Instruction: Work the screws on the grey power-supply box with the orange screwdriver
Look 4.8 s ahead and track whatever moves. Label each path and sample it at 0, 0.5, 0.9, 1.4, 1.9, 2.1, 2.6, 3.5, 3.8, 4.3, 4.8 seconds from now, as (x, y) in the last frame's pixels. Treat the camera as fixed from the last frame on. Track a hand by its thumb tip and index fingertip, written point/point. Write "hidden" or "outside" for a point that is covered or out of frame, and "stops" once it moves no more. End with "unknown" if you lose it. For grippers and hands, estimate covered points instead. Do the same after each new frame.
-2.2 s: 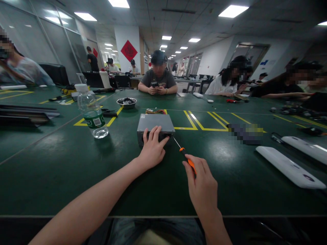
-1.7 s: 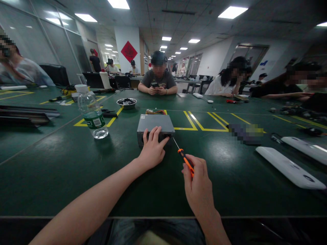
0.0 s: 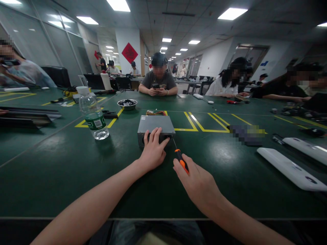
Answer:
orange and black screwdriver: (180, 157) (179, 160) (179, 158) (185, 154) (185, 157) (185, 155) (184, 156) (183, 160) (178, 158) (177, 156) (170, 156)
right hand: (181, 168)/(174, 162) (180, 176)/(173, 176) (180, 171)/(175, 168) (187, 165)/(184, 164) (185, 163)/(181, 160) (186, 161)/(181, 157) (183, 163)/(187, 163) (181, 166)/(184, 166) (176, 165)/(178, 163) (176, 163)/(177, 161) (170, 164)/(165, 162)

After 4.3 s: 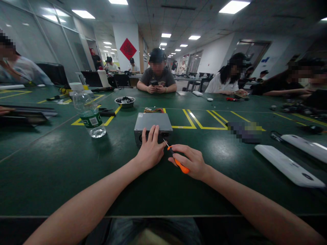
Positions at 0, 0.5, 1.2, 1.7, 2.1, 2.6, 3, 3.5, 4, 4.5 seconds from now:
orange and black screwdriver: (174, 154) (166, 154) (165, 152) (168, 152) (168, 153) (169, 154) (169, 155) (169, 154) (170, 155) (171, 151)
left hand: (164, 148)/(167, 143) (164, 149)/(169, 138) (164, 148)/(167, 136) (162, 149)/(167, 136) (162, 150)/(167, 136) (160, 151)/(167, 137) (158, 152)/(164, 145) (154, 137)/(159, 129) (156, 138)/(160, 130) (157, 139)/(160, 130)
right hand: (173, 160)/(173, 158) (166, 162)/(161, 160) (163, 166)/(165, 163) (169, 168)/(164, 162) (168, 172)/(165, 164) (167, 170)/(169, 162) (170, 171)/(166, 162) (169, 170)/(167, 163) (170, 164)/(166, 163) (173, 161)/(168, 160)

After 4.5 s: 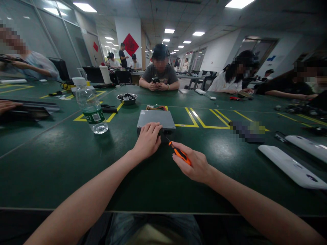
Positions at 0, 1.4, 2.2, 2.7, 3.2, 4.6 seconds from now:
orange and black screwdriver: (175, 149) (178, 148) (174, 149) (175, 149) (188, 148) (187, 146)
left hand: (160, 137)/(163, 127) (156, 138)/(162, 134) (159, 134)/(163, 127) (160, 132)/(162, 127) (159, 133)/(163, 126) (160, 141)/(169, 135)
right hand: (176, 159)/(172, 157) (179, 156)/(175, 154) (175, 158)/(170, 157) (175, 158)/(172, 157) (187, 154)/(186, 155) (186, 152)/(183, 153)

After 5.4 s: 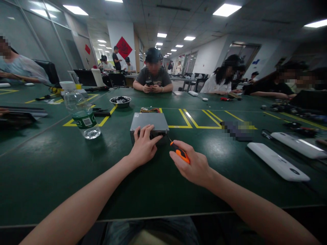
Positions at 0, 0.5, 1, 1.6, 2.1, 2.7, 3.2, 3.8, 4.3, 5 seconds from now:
left hand: (154, 144)/(162, 136) (154, 144)/(162, 136) (155, 145)/(163, 136) (155, 145)/(163, 136) (154, 145)/(163, 136) (155, 146)/(163, 136) (155, 145)/(163, 136) (159, 147)/(167, 138) (162, 149)/(167, 136) (163, 149)/(167, 136)
right hand: (177, 158)/(170, 153) (177, 159)/(172, 155) (175, 160)/(171, 157) (175, 159)/(169, 155) (175, 159)/(169, 156) (177, 156)/(173, 152) (175, 157)/(172, 154) (177, 154)/(177, 153) (177, 153)/(178, 152) (175, 159)/(172, 157)

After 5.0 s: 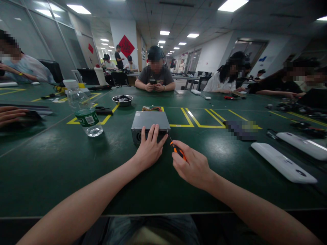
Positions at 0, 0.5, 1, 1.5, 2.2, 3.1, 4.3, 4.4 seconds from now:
orange and black screwdriver: (176, 148) (177, 147) (177, 148) (179, 146) (177, 147) (173, 151) (169, 150) (169, 150)
right hand: (176, 157)/(172, 155) (177, 156)/(171, 153) (178, 155)/(171, 152) (179, 153)/(173, 149) (177, 155)/(169, 152) (175, 160)/(170, 159) (169, 159)/(164, 158) (169, 159)/(163, 159)

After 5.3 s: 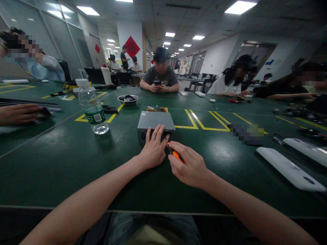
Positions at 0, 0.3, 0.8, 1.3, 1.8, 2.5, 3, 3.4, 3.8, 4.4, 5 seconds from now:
left hand: (164, 150)/(170, 136) (164, 151)/(169, 136) (163, 152)/(169, 136) (162, 151)/(168, 140) (159, 136)/(162, 125) (159, 137)/(163, 127) (159, 137)/(162, 128) (160, 138)/(163, 127) (159, 139)/(162, 127) (153, 148)/(162, 135) unknown
right hand: (172, 162)/(167, 157) (173, 160)/(173, 156) (176, 157)/(176, 154) (175, 159)/(173, 157) (172, 163)/(169, 160) (175, 161)/(173, 157) (175, 161)/(172, 157) (177, 158)/(175, 154) (176, 159)/(169, 154) (176, 157)/(174, 152) (175, 157)/(173, 151)

